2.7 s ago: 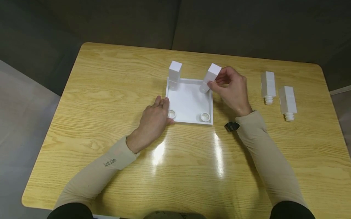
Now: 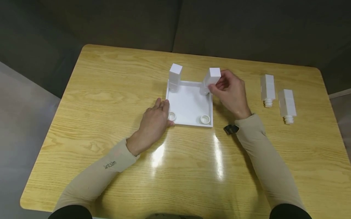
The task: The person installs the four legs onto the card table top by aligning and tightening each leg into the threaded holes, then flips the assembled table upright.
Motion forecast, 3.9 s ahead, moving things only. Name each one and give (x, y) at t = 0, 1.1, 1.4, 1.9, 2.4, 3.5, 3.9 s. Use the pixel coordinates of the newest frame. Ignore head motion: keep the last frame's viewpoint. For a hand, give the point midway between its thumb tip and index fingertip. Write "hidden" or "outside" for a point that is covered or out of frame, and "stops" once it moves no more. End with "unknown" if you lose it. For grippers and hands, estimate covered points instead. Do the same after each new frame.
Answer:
right hand: (216, 82) (214, 83) (215, 82) (217, 83) (216, 83) (220, 80) (227, 77)

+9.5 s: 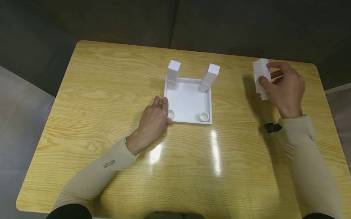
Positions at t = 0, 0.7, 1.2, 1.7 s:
white square table leg: (262, 78) (255, 76) (246, 75) (238, 76)
right hand: (268, 71) (262, 69) (254, 70) (246, 70)

